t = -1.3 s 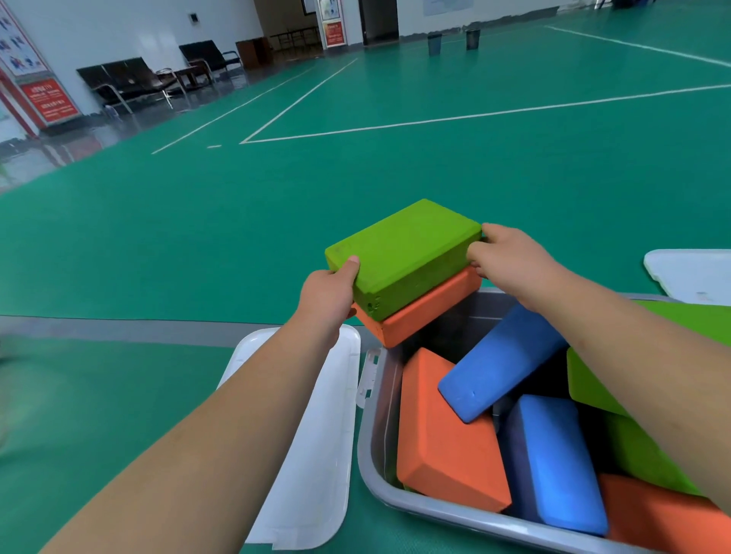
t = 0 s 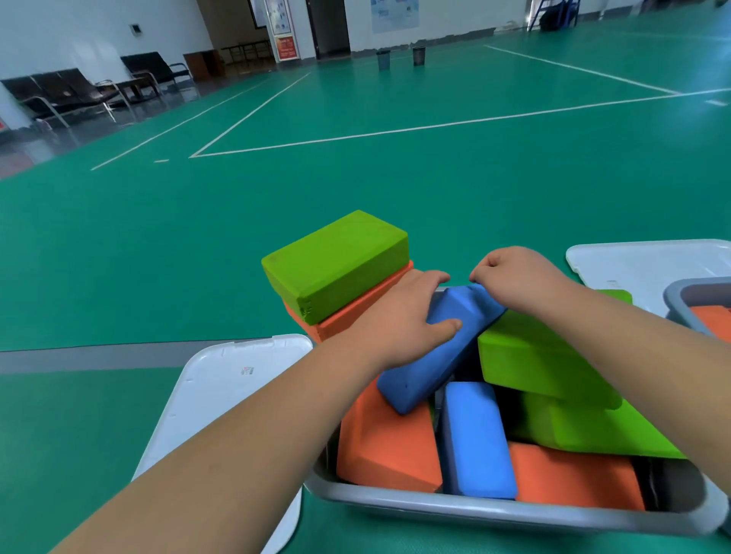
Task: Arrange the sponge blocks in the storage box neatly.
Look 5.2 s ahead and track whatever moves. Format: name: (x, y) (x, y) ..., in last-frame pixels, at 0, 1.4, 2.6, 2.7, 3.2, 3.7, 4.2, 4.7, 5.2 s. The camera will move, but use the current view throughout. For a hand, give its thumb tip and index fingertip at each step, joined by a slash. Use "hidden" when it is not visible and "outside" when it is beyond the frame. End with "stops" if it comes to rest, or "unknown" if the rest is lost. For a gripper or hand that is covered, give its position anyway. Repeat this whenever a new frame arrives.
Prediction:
blue sponge block: (440, 348) (385, 183) (327, 221) (326, 217) (336, 238) stops
green sponge block: (546, 354) (546, 354) (546, 354) (546, 354) (546, 354) (563, 336) (490, 193) (344, 152) (311, 184)
left hand: (456, 323)/(445, 279) (331, 187)/(302, 204) (295, 242)/(257, 237) (305, 237)/(272, 220) (491, 302)/(470, 277) (527, 366)/(500, 344) (428, 184)/(417, 161) (349, 188)/(276, 161) (309, 224)/(248, 205)
right hand: (480, 274)/(480, 286) (458, 203)/(456, 209) (390, 239)/(406, 212) (397, 241)/(413, 215) (530, 241)/(519, 245) (590, 281)/(614, 303) (565, 200)/(580, 227) (431, 152)/(425, 155) (381, 177)/(389, 145)

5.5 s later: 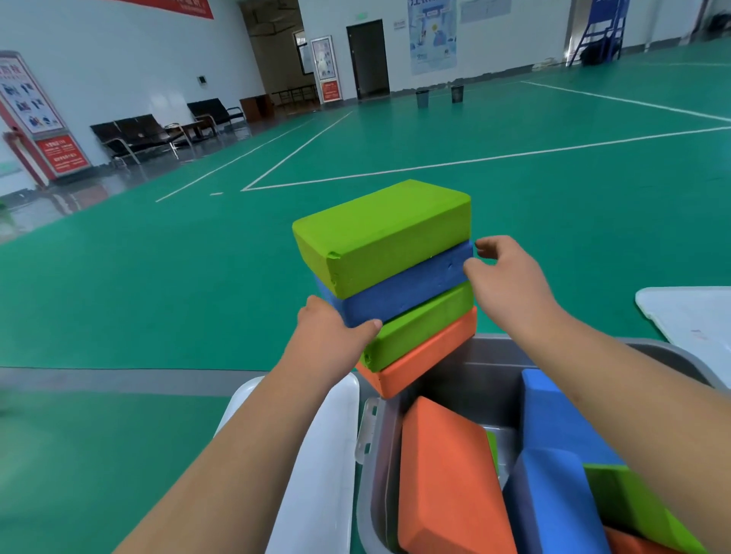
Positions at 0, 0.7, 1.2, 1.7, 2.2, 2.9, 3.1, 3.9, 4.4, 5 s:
orange sponge block: (451, 480) (457, 485) (470, 466) (549, 379) (577, 400) (584, 406) (588, 397) (592, 396) (598, 397) (612, 399)
green sponge block: (492, 448) (492, 448) (492, 448) (492, 448) (492, 448) (492, 448) (492, 448) (450, 503) (462, 498) (465, 445)
left hand: (378, 322)/(336, 316) (455, 481)/(420, 463) (481, 442)/(437, 426) (550, 369)/(512, 345) (534, 368)/(533, 387) (466, 403)/(472, 413) (451, 443)/(449, 431) (449, 489)/(439, 422) (480, 480)/(454, 420) (480, 446)/(424, 413)
right hand: (469, 261)/(474, 244) (510, 415)/(518, 435) (511, 432)/(515, 432) (593, 313)/(590, 329) (618, 344)/(644, 342) (553, 352)/(551, 339) (517, 388)/(514, 381) (514, 411)/(510, 380) (516, 400)/(521, 374) (525, 381)/(540, 356)

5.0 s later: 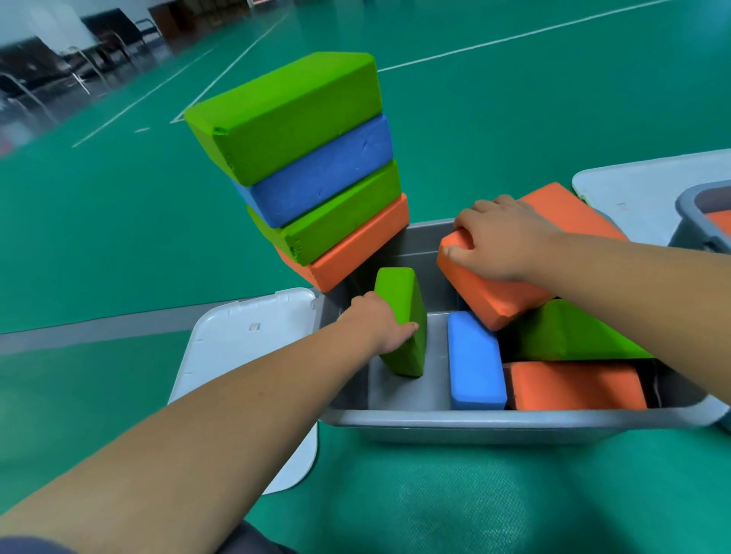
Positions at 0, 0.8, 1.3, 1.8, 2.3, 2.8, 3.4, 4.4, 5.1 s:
orange sponge block: (523, 256) (524, 257) (514, 256) (510, 259) (437, 281) (406, 322) (378, 335) (363, 355) (368, 367)
green sponge block: (401, 321) (382, 313) (386, 316) (361, 287) stops
left hand: (414, 320)/(365, 302) (377, 298)/(371, 285) (382, 296)/(363, 293) (453, 283)/(448, 302) (365, 309)/(362, 332) (349, 346)/(340, 360) (353, 274)/(356, 338) (358, 366)/(352, 306) (362, 377)/(360, 305)
right hand: (443, 249)/(461, 228) (449, 269)/(456, 227) (468, 234)/(498, 207) (547, 197)/(582, 212) (456, 205)/(478, 208) (399, 248)/(409, 253) (370, 271)/(369, 279) (354, 303)/(389, 329) (358, 319)/(376, 351)

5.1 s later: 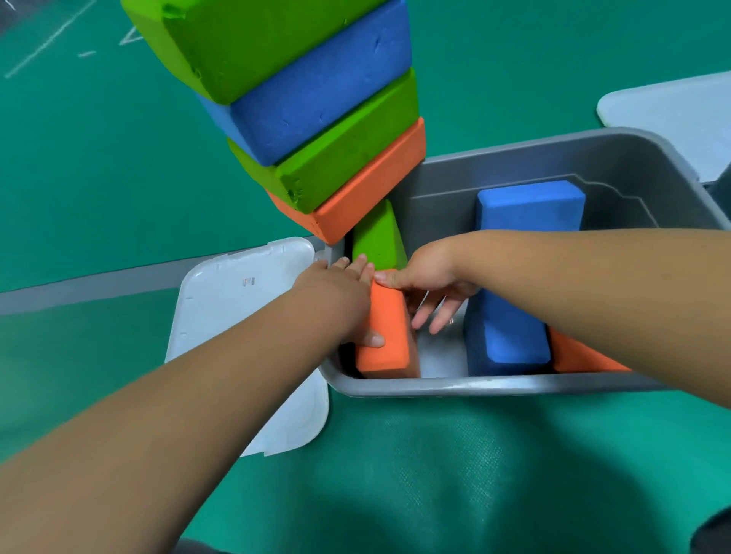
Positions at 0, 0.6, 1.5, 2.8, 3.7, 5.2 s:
blue sponge block: (508, 331) (508, 331) (497, 319) (440, 321) stops
blue sponge block: (530, 211) (530, 211) (530, 211) (519, 255) (493, 242) (434, 202)
left hand: (381, 338)/(373, 257) (391, 349)/(394, 256) (381, 366)/(392, 261) (422, 354)/(420, 268) (418, 355)/(419, 275) (416, 324)/(423, 271)
right hand: (373, 274)/(394, 308) (465, 241)/(465, 258) (459, 299)/(491, 286) (526, 225)/(536, 194) (496, 245)/(500, 194) (435, 174)/(455, 142)

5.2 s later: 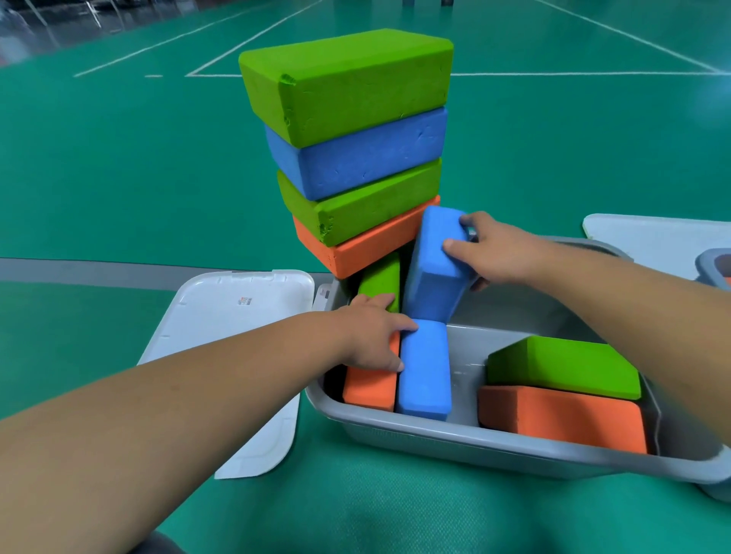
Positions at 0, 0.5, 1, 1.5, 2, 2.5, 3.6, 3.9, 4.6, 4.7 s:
blue sponge block: (439, 264) (431, 276) (421, 283) stops
green sponge block: (563, 367) (563, 367) (563, 367) (563, 367) (596, 369) (580, 345) (458, 312) (458, 313) (479, 286) (479, 286)
left hand: (402, 367)/(417, 321) (402, 369)/(418, 322) (401, 370)/(417, 321) (397, 371)/(411, 321) (446, 347)/(428, 313) (435, 360)/(434, 296) (425, 377)/(437, 300) (426, 376)/(437, 298) (430, 379)/(436, 303) (431, 377)/(437, 305)
right hand: (444, 241)/(463, 220) (439, 277)/(451, 243) (425, 293)/(435, 258) (445, 290)/(453, 271) (558, 373)/(551, 328) (548, 337)/(531, 283) (444, 279)/(478, 259) (450, 277)/(476, 260) (525, 419)/(513, 361) (539, 432)/(513, 366)

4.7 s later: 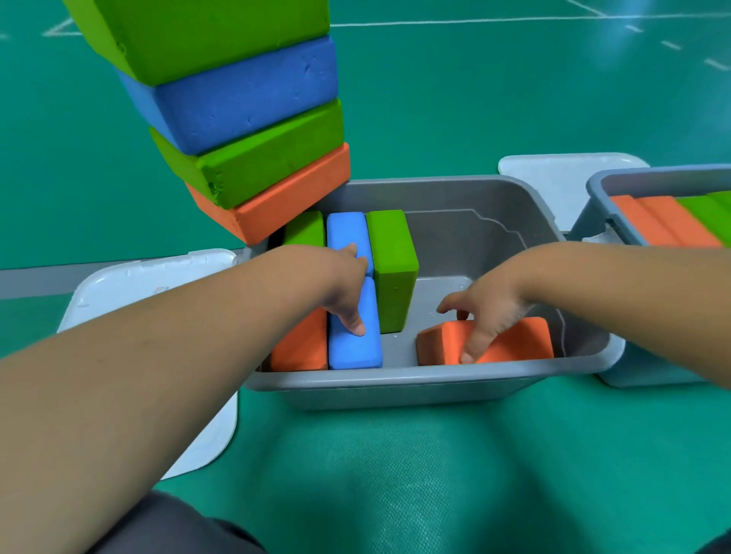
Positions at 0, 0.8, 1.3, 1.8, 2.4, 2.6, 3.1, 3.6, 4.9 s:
green sponge block: (203, 32) (203, 32) (203, 32) (203, 32) (203, 32) (203, 32) (203, 32) outside (495, 162)
orange sponge block: (485, 342) (477, 322) (482, 323) (462, 269) (421, 317) (407, 321) stops
left hand: (362, 330)/(362, 259) (384, 306)/(397, 260) (385, 310)/(397, 264) (391, 319)/(400, 258) (404, 325)/(394, 260) (396, 330)/(390, 258) (401, 259)/(384, 231) outside (474, 223)/(445, 154)
right hand: (465, 361)/(441, 306) (453, 304)/(437, 268) (473, 328)/(452, 281) (429, 194)/(446, 189) (391, 285)/(426, 286) (390, 290)/(419, 307) (425, 270)/(433, 280) (365, 98)/(353, 111) (587, 42)/(571, 72)

